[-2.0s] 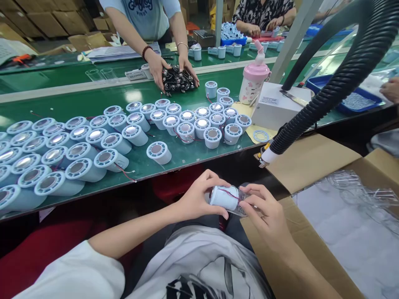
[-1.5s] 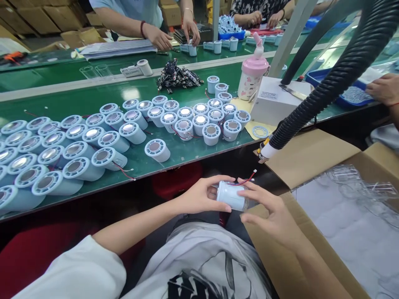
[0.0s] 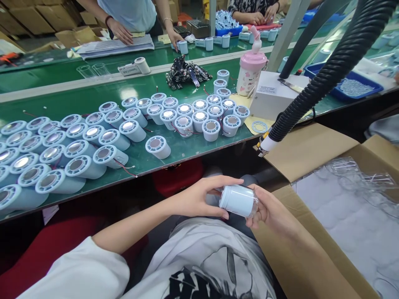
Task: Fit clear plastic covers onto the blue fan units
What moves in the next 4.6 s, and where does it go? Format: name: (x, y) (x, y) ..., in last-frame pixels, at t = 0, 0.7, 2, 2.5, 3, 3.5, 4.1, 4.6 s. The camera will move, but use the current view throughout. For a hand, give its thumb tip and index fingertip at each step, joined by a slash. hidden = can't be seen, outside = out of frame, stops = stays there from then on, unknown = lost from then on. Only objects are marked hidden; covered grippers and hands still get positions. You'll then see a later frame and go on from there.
blue fan unit: (237, 200) (237, 199) (184, 53) (205, 76) stops
clear plastic cover: (246, 202) (246, 200) (184, 59) (185, 82) stops
blue fan unit: (158, 147) (158, 147) (158, 147) (158, 147) (183, 166) (225, 184) (235, 188) (237, 193)
left hand: (231, 221)/(244, 183) (233, 219)/(243, 181) (202, 44)/(193, 56) (169, 107)/(156, 110) (182, 150)/(190, 160) (235, 197)/(234, 178) (238, 201)/(241, 171) (234, 216)/(246, 173)
right hand: (252, 186)/(244, 197) (256, 194)/(239, 195) unknown

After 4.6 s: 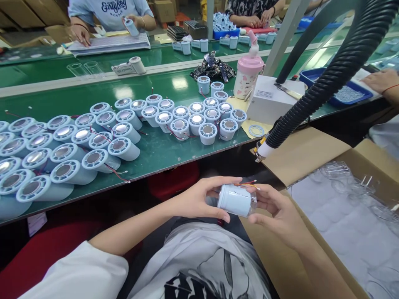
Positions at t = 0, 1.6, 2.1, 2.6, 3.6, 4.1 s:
blue fan unit: (100, 160) (100, 160) (91, 173) (166, 206) (223, 198) (224, 201)
clear plastic cover: hidden hidden hidden (220, 212) (231, 199) (232, 202)

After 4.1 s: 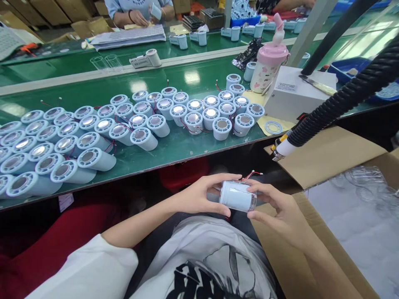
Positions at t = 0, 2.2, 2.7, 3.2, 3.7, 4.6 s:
blue fan unit: (143, 139) (164, 167) (219, 191) (229, 192) (233, 198) (234, 202)
clear plastic cover: hidden (246, 204) (238, 197) (238, 193) (241, 200) (243, 204)
left hand: (233, 218)/(244, 178) (161, 164)/(166, 158) (229, 193)/(229, 183) (230, 210)/(235, 178) (232, 221)/(240, 180) (229, 227)/(242, 185)
right hand: (247, 212)/(246, 192) (252, 210)/(242, 200) (234, 203)/(236, 203) (241, 200)/(238, 194) (245, 211)/(244, 192) (250, 191)/(243, 192)

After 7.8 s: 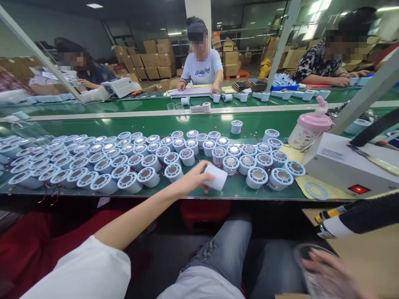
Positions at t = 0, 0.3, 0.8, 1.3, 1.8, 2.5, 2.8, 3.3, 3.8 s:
blue fan unit: (215, 177) (246, 248) (255, 241) (268, 248) (270, 253) (274, 260) (273, 260) (277, 253) (318, 234)
clear plastic cover: (314, 266) (272, 231) (276, 245) (277, 254) (278, 259) (283, 267) (285, 270) (288, 263) (321, 244)
left hand: (216, 175)/(215, 173) (259, 233)/(256, 242) (264, 241)/(265, 235) (266, 276)/(277, 235) (264, 278)/(277, 230) (265, 288)/(284, 239) (264, 290)/(284, 241) (266, 278)/(285, 226) (317, 237)/(324, 221)
right hand: (306, 265)/(293, 240) (270, 245)/(257, 225) (272, 256)/(270, 254) (288, 244)/(287, 261) (279, 275)/(281, 253) (294, 261)/(284, 251) (293, 249)/(284, 255) (288, 238)/(279, 252) (317, 229)/(302, 230)

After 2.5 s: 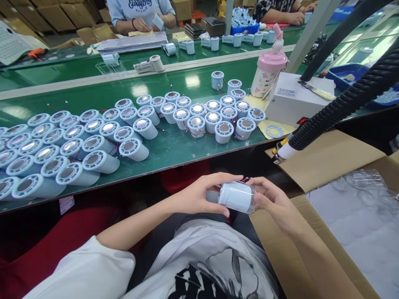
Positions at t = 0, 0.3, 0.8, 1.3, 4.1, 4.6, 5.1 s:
blue fan unit: (236, 197) (236, 197) (239, 191) (268, 167) (209, 76) stops
clear plastic cover: (245, 199) (247, 201) (249, 195) (272, 174) (209, 80) stops
blue fan unit: (133, 149) (133, 149) (133, 149) (133, 149) (130, 153) (168, 147) (207, 179)
left hand: (232, 220)/(245, 179) (232, 221)/(245, 180) (233, 212)/(245, 169) (269, 169)/(275, 156) (143, 142)/(130, 157) (107, 177)/(119, 162) (205, 158)/(212, 168)
right hand: (252, 192)/(246, 188) (252, 183)/(247, 191) (250, 177)/(244, 190) (271, 164)/(260, 168) (70, 150)/(62, 159) (126, 135)/(117, 130) (255, 213)/(248, 190)

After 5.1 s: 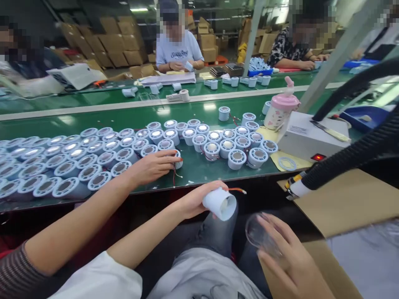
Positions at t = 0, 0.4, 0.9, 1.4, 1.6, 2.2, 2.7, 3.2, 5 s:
blue fan unit: (219, 203) (242, 218) (250, 224) (252, 233) (253, 232) (254, 235) (255, 238) (252, 234) (204, 113)
clear plastic cover: (262, 235) (256, 228) (259, 229) (261, 238) (262, 237) (263, 240) (265, 244) (262, 240) (205, 116)
left hand: (220, 183)/(226, 193) (252, 229)/(253, 211) (251, 244)/(256, 208) (247, 262)/(262, 213) (247, 261)/(263, 214) (244, 262)/(264, 219) (243, 265)/(264, 221) (250, 255)/(257, 216) (176, 140)/(171, 136)
right hand: (269, 251)/(261, 223) (256, 234)/(257, 239) (261, 246)/(259, 222) (263, 258)/(263, 227) (264, 255)/(266, 224) (271, 234)/(264, 226) (271, 220)/(261, 247) (270, 244)/(267, 229) unknown

